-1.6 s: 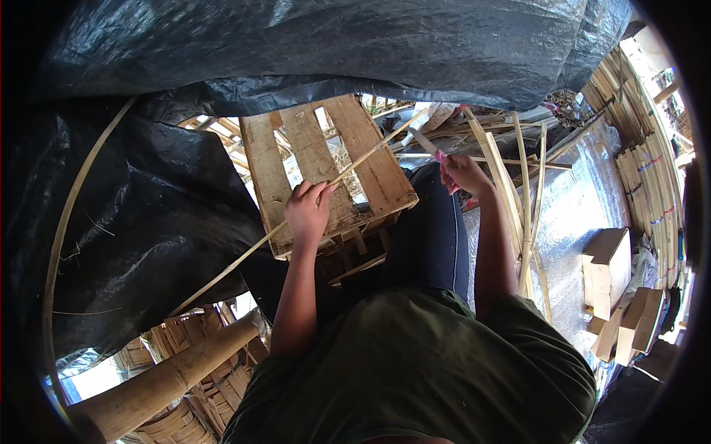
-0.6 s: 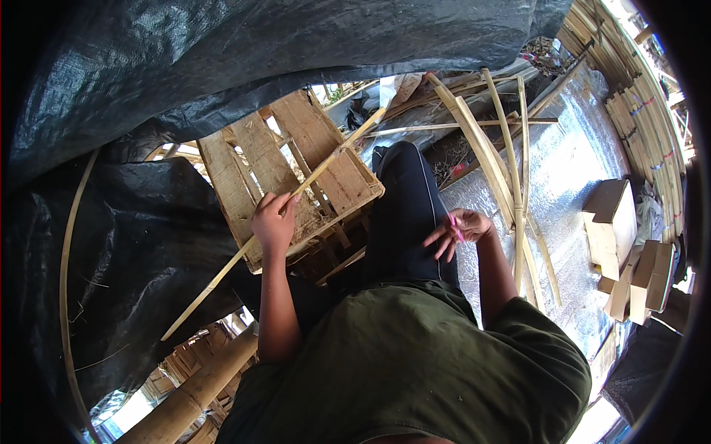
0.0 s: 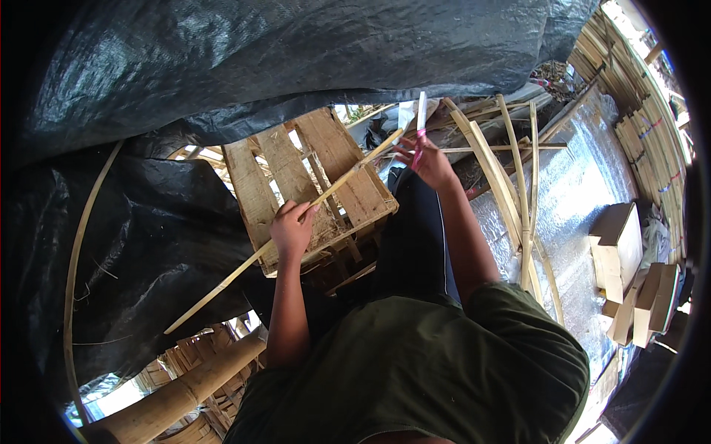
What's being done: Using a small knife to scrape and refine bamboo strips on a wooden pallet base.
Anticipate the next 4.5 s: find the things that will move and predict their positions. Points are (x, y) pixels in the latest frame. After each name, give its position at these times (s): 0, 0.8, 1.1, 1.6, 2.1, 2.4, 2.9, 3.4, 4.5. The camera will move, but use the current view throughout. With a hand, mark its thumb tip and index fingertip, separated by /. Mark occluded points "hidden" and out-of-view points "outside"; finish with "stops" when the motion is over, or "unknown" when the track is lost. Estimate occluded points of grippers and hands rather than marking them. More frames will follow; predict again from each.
thin bamboo strip: (293, 223) (291, 225) (293, 219) (302, 205) (305, 206) (305, 205) (306, 205) (308, 203) (310, 200)
small knife with pink handle: (421, 128) (422, 109) (433, 109) (403, 122) (395, 122) (375, 139) (394, 120) (397, 122) (388, 131)
left hand: (317, 206)/(308, 203) (284, 234)/(273, 226) (303, 215)/(293, 214) (317, 199)/(307, 199) stops
right hand: (422, 135)/(409, 134) (421, 115)/(410, 121) (431, 122)/(424, 126) (407, 127)/(413, 139) (402, 125)/(408, 138) (386, 134)/(391, 142) (400, 122)/(407, 135) (404, 126)/(411, 133) (391, 127)/(396, 143)

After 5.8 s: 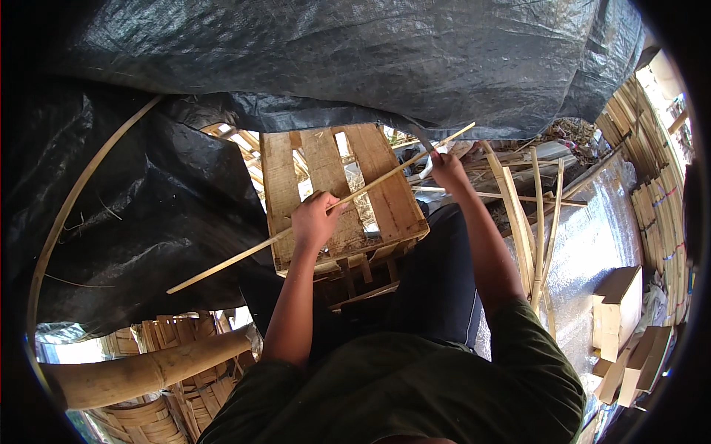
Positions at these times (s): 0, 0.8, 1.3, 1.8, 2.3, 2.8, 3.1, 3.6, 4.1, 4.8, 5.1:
thin bamboo strip: (328, 208) (329, 207) (333, 203) (325, 207) (317, 209) (311, 212) (323, 208) (326, 207) stops
small knife with pink handle: (429, 147) (443, 143) (447, 144) (436, 148) (437, 144) (413, 148) (437, 144) (436, 146) (435, 146) (460, 172) (437, 149)
right hand: (437, 147)/(437, 155) (446, 147)/(452, 157) (443, 147)/(451, 155) (443, 145)/(448, 162) (431, 148)/(438, 159) (428, 152)/(431, 164) (437, 145)/(444, 151) (440, 149)/(447, 157) (425, 152)/(431, 165) (462, 178)/(453, 187) (439, 152)/(435, 173)

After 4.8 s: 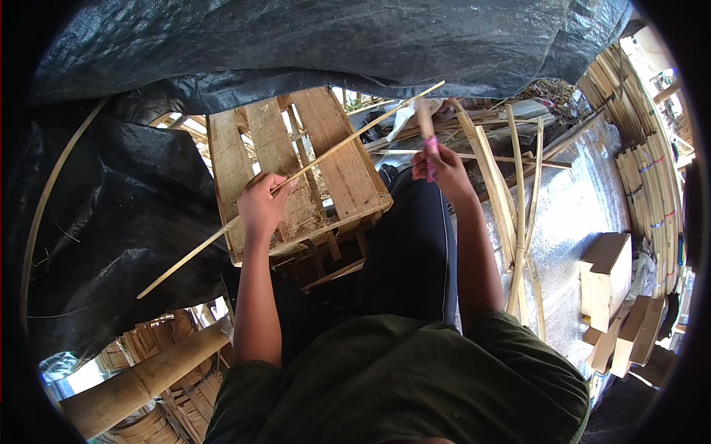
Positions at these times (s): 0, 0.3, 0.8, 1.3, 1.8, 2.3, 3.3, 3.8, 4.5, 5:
thin bamboo strip: (282, 184) (282, 184) (279, 187) (278, 188) (277, 192) (278, 190) (274, 194) stops
small knife with pink handle: (428, 135) (400, 111) (396, 109) (403, 105) (397, 107) (397, 107) (361, 124) (359, 128) (364, 130) (336, 150)
left hand: (293, 181)/(281, 181) (296, 179)/(283, 180) (299, 179)/(287, 180) (296, 179)/(286, 178) (301, 176)/(286, 179) (302, 178)/(287, 180) (301, 181)/(286, 182) (305, 179)/(289, 180) stops
right hand: (431, 142)/(421, 152) (402, 114)/(400, 138) (393, 115)/(395, 132) (397, 115)/(402, 130) (394, 114)/(399, 128) (390, 114)/(395, 136) (372, 124)/(383, 146) (365, 131)/(379, 149) (366, 133)/(385, 145) (344, 153)/(362, 163)

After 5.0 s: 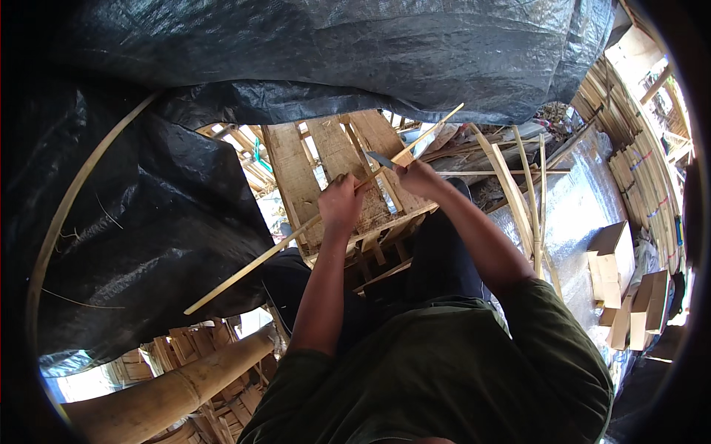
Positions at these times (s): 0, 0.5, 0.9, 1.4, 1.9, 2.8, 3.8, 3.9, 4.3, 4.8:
thin bamboo strip: (337, 202) (339, 198) (342, 190) (348, 182) (348, 178) (348, 176) (348, 178) (348, 178) (352, 199) (370, 186)
small knife with pink handle: (388, 163) (418, 147) (415, 174) (421, 183) (411, 135) (440, 196) (408, 157) (431, 152) (429, 152) (440, 130)
left hand: (368, 186)/(355, 185) (363, 183)/(354, 186) (356, 180)/(347, 185) (353, 180)/(344, 185) (352, 179)/(342, 182) (351, 177)/(342, 183) (351, 178)/(344, 181) (352, 177)/(343, 182) (367, 195)/(357, 198) (352, 205)/(346, 196)
right hand: (397, 165)/(408, 175) (427, 153)/(428, 162) (433, 178)/(435, 180) (434, 180)/(435, 181) (416, 138)/(424, 147) (455, 189)/(454, 192) (420, 158)/(423, 159) (444, 152)/(445, 157) (425, 160)/(434, 169) (436, 140)/(441, 151)

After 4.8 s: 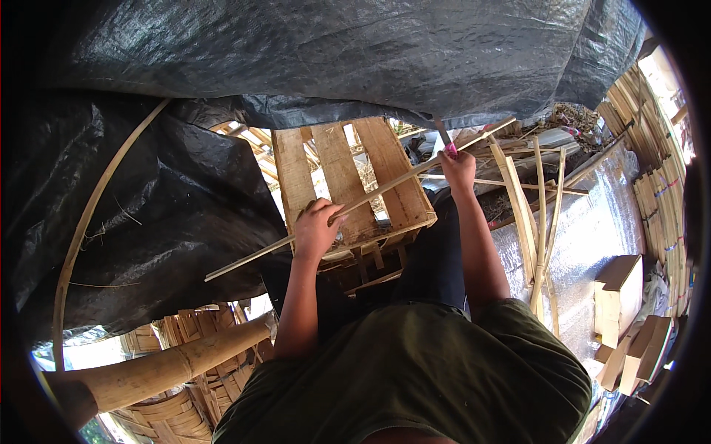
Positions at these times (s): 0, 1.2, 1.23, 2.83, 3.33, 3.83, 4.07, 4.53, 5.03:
small knife with pink handle: (447, 140) (437, 148) (440, 148) (436, 157) (428, 162) (424, 162) (432, 160) (437, 159) (426, 159)
left hand: (345, 216)/(341, 206) (360, 201)/(353, 197) (359, 201)/(353, 197) (359, 202)/(355, 196) (359, 205)/(355, 200) (363, 202)/(360, 199) (367, 201)/(363, 197) (369, 200)/(364, 198) (361, 200)/(357, 197)
right hand: (441, 151)/(446, 162) (441, 149)/(451, 163) (440, 149)/(450, 163) (445, 160)/(444, 169) (446, 164)/(443, 170) (434, 165)/(441, 175) (439, 161)/(446, 171) (434, 169)/(443, 185) (425, 171)/(433, 187)

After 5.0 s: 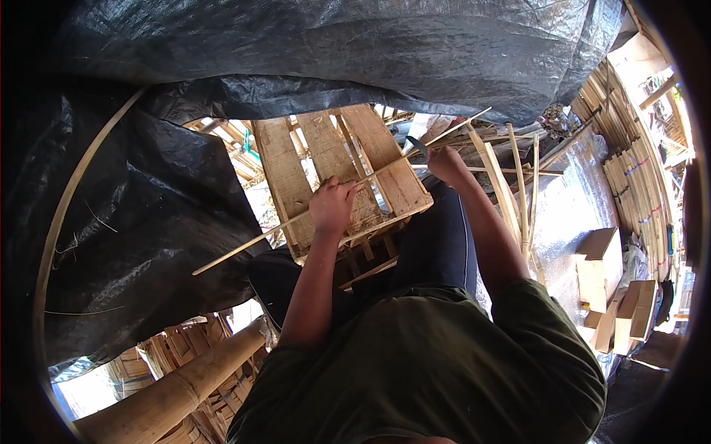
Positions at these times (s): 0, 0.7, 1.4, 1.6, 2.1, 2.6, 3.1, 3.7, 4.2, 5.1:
thin bamboo strip: (354, 185) (355, 186) (350, 186) (359, 185) (356, 185) (358, 184) (358, 183) (357, 184) (359, 183) (368, 172)
small knife with pink handle: (421, 147) (417, 156) (402, 161) (410, 161) (407, 163) (405, 167) (403, 162) (390, 174) (421, 154) (432, 143)
left hand: (360, 188)/(355, 184) (359, 187)/(353, 185) (362, 186)/(356, 181) (364, 185)/(358, 180) (362, 186)/(355, 183) (362, 186)/(356, 184) (365, 186)/(357, 182) (363, 186)/(357, 182) (360, 186)/(354, 182) (332, 199)/(325, 193)
right hand: (421, 158)/(428, 173) (419, 161)/(425, 181) (420, 170)/(427, 180) (422, 164)/(426, 182) (416, 175)/(414, 182) (410, 169)/(411, 188) (410, 165)/(412, 179) (394, 178)/(397, 193) (422, 168)/(432, 149) (438, 146)/(436, 160)

